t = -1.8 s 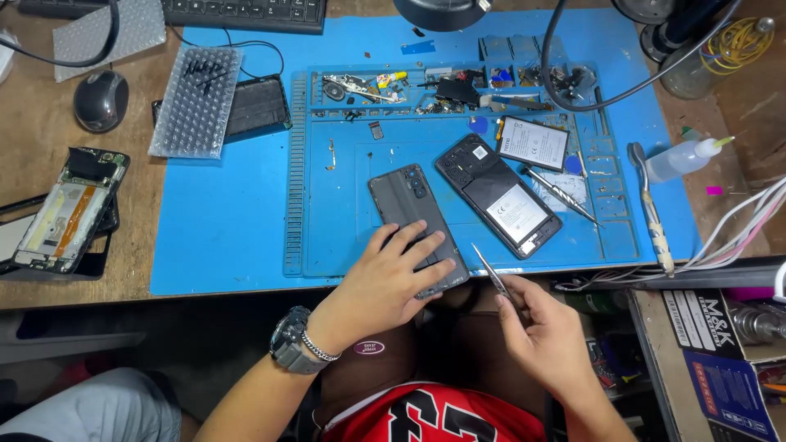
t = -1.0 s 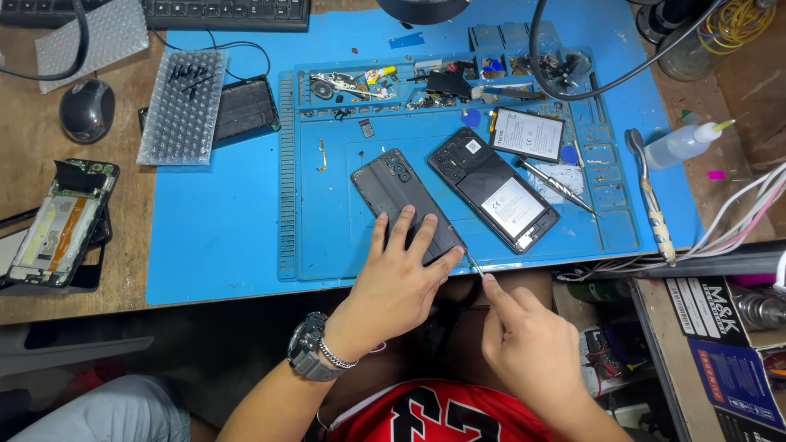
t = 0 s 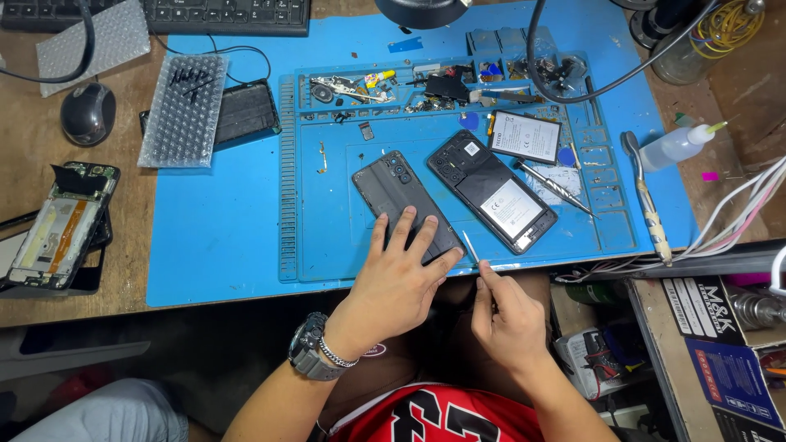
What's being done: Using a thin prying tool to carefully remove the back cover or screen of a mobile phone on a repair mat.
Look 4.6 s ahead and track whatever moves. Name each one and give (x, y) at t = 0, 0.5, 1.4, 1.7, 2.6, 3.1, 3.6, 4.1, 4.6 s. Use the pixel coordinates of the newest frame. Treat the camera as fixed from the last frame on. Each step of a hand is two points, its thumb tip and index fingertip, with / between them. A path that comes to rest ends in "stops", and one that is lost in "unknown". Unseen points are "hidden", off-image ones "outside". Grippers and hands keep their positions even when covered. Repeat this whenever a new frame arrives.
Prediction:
right hand: (485, 283)/(483, 265) (494, 298)/(485, 271) (487, 284)/(481, 267) (493, 282)/(490, 263) (486, 285)/(480, 265) (487, 295)/(480, 267) (484, 280)/(476, 267) (488, 287)/(480, 262) (490, 291)/(477, 260)

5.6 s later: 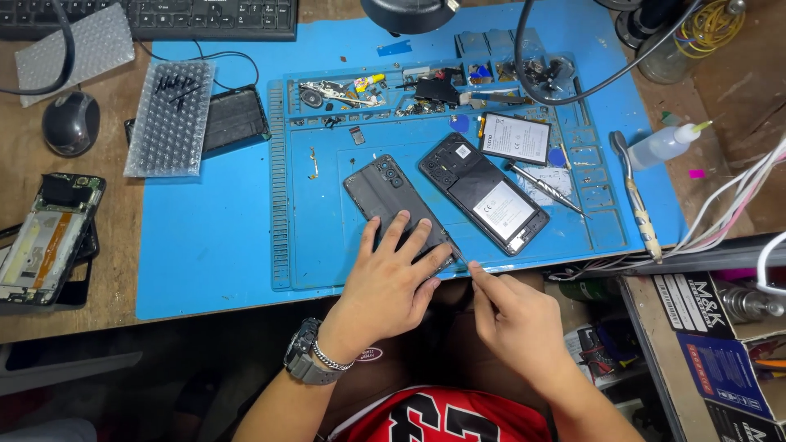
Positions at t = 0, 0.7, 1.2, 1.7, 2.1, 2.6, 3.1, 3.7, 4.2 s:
dark grey phone back cover: (400, 215) (401, 215) (399, 215) (398, 212) (400, 214) (399, 214) (400, 215) (399, 219) (413, 239)
thin metal prying tool: (464, 259) (459, 242) (461, 253) (454, 243) (471, 241) (459, 250) (454, 245) (502, 249) (469, 263)
left hand: (436, 281)/(448, 247) (437, 280)/(450, 246) (436, 281)/(449, 246) (437, 279)/(449, 245) (436, 281)/(450, 247) (436, 280)/(449, 246) (437, 280)/(450, 247) (427, 286)/(442, 249) (448, 306)/(449, 258)
right hand: (481, 286)/(471, 265) (478, 272)/(471, 250) (485, 285)/(468, 257) (475, 272)/(463, 251) (484, 272)/(478, 253) (481, 283)/(467, 257) (475, 278)/(462, 254) (512, 279)/(511, 260) (490, 296)/(481, 270)

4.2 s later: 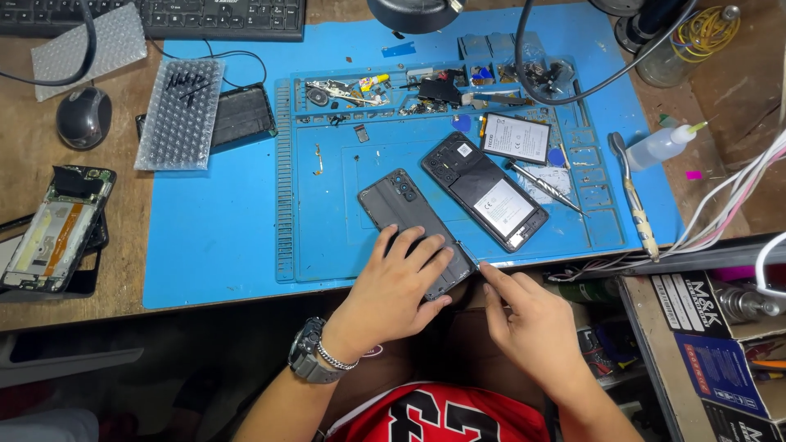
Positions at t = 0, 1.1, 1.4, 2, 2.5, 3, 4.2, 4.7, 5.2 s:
thin metal prying tool: (470, 258) (467, 248) (478, 256) (462, 256) (493, 246) (461, 251) (454, 239) (461, 250) (452, 236)
left hand: (449, 299)/(451, 252) (445, 298)/(454, 249) (440, 298)/(453, 249) (436, 295)/(452, 246) (438, 297)/(453, 249) (437, 295)/(453, 246) (432, 297)/(449, 241) stops
right hand: (490, 291)/(482, 265) (482, 279)/(475, 259) (495, 290)/(488, 264) (475, 295)/(470, 266) (506, 276)/(504, 258) (482, 287)/(471, 260) (478, 266)/(464, 257) (486, 283)/(471, 256) (476, 267)/(462, 254)

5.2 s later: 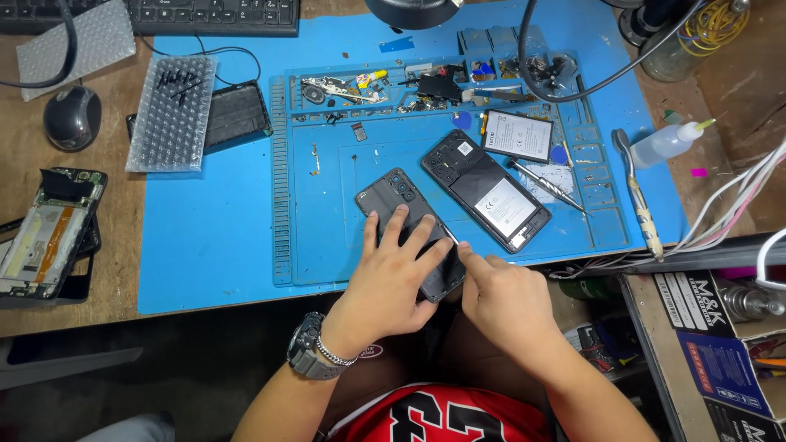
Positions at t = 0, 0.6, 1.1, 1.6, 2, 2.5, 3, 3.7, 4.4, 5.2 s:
thin metal prying tool: (452, 237) (458, 247) (449, 232) (455, 242) (454, 242) (448, 231) (476, 235) (444, 226) (451, 234) (446, 215)
left hand: (430, 298)/(449, 243) (424, 297)/(443, 236) (421, 298)/(441, 237) (429, 294)/(443, 232) (425, 294)/(443, 232) (417, 293)/(441, 229) stops
right hand: (476, 268)/(462, 255) (480, 282)/(467, 265) (471, 261)/(458, 250) (477, 277)/(465, 251) (477, 277)/(462, 252) (470, 265)/(456, 249) (496, 272)/(482, 250) (468, 258)/(453, 243) (472, 263)/(460, 253) (466, 243)/(454, 230)

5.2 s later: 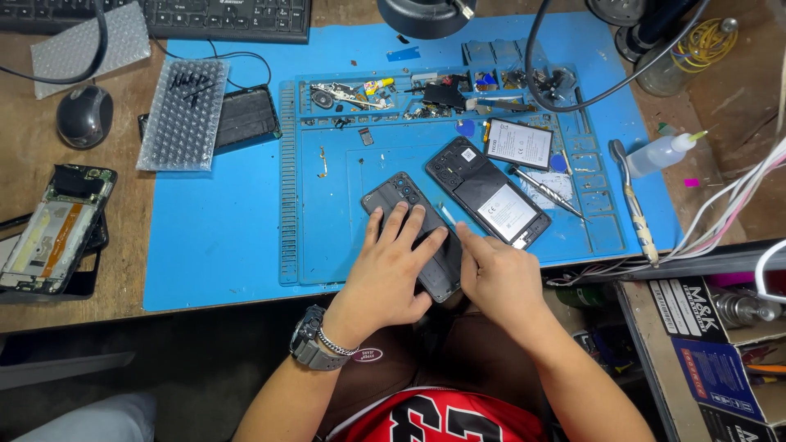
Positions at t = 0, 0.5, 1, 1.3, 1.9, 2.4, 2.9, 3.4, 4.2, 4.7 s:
dark grey phone back cover: (415, 237) (415, 236) (415, 234) (416, 236) (416, 237) (415, 236) (422, 254) stops
thin metal prying tool: (450, 217) (452, 235) (446, 224) (445, 219) (449, 230) (439, 218) (452, 224) (448, 243) (442, 227) (447, 242)
left hand: (418, 293)/(443, 232) (417, 295)/(443, 231) (419, 292)/(444, 229) (417, 291)/(443, 229) (415, 290)/(441, 228) (417, 286)/(439, 226) (423, 304)/(446, 249) (413, 298)/(437, 241) stops
right hand: (469, 245)/(457, 233) (475, 264)/(463, 254) (472, 249)/(455, 242) (468, 243)/(453, 229) (472, 253)/(459, 244) (463, 244)/(446, 233) (472, 254)/(458, 238) (470, 276)/(458, 261) (464, 259)/(448, 243) (469, 272)/(457, 260)

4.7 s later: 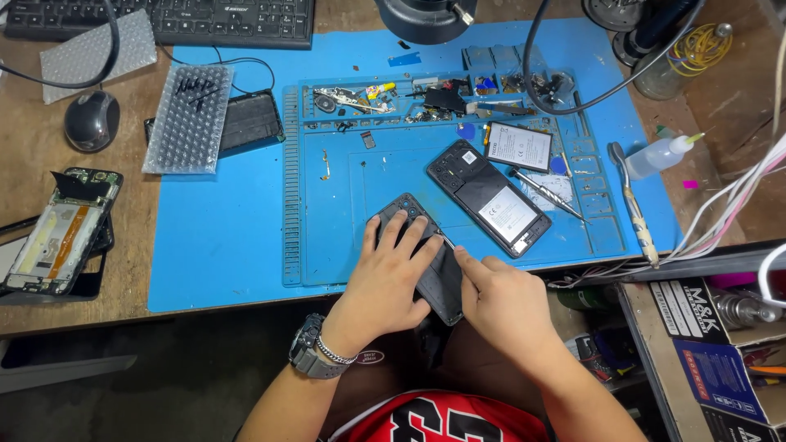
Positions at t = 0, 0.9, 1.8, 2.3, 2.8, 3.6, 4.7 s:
dark grey phone back cover: (425, 258) (425, 257) (425, 257) (426, 256) (425, 257) (426, 257) (436, 283)
thin metal prying tool: (448, 242) (442, 229) (443, 236) (438, 226) (458, 228) (435, 225) (454, 257)
left hand: (415, 297)/(439, 241) (415, 298)/(441, 239) (415, 298)/(439, 238) (414, 295)/(438, 238) (420, 299)/(440, 240) (417, 295)/(439, 237) (425, 302)/(446, 257)
right hand: (470, 272)/(458, 260) (464, 260)/(449, 242) (462, 268)/(450, 250) (458, 254)/(445, 245) (476, 260)/(463, 242) (458, 251)/(444, 241) (475, 287)/(463, 263)

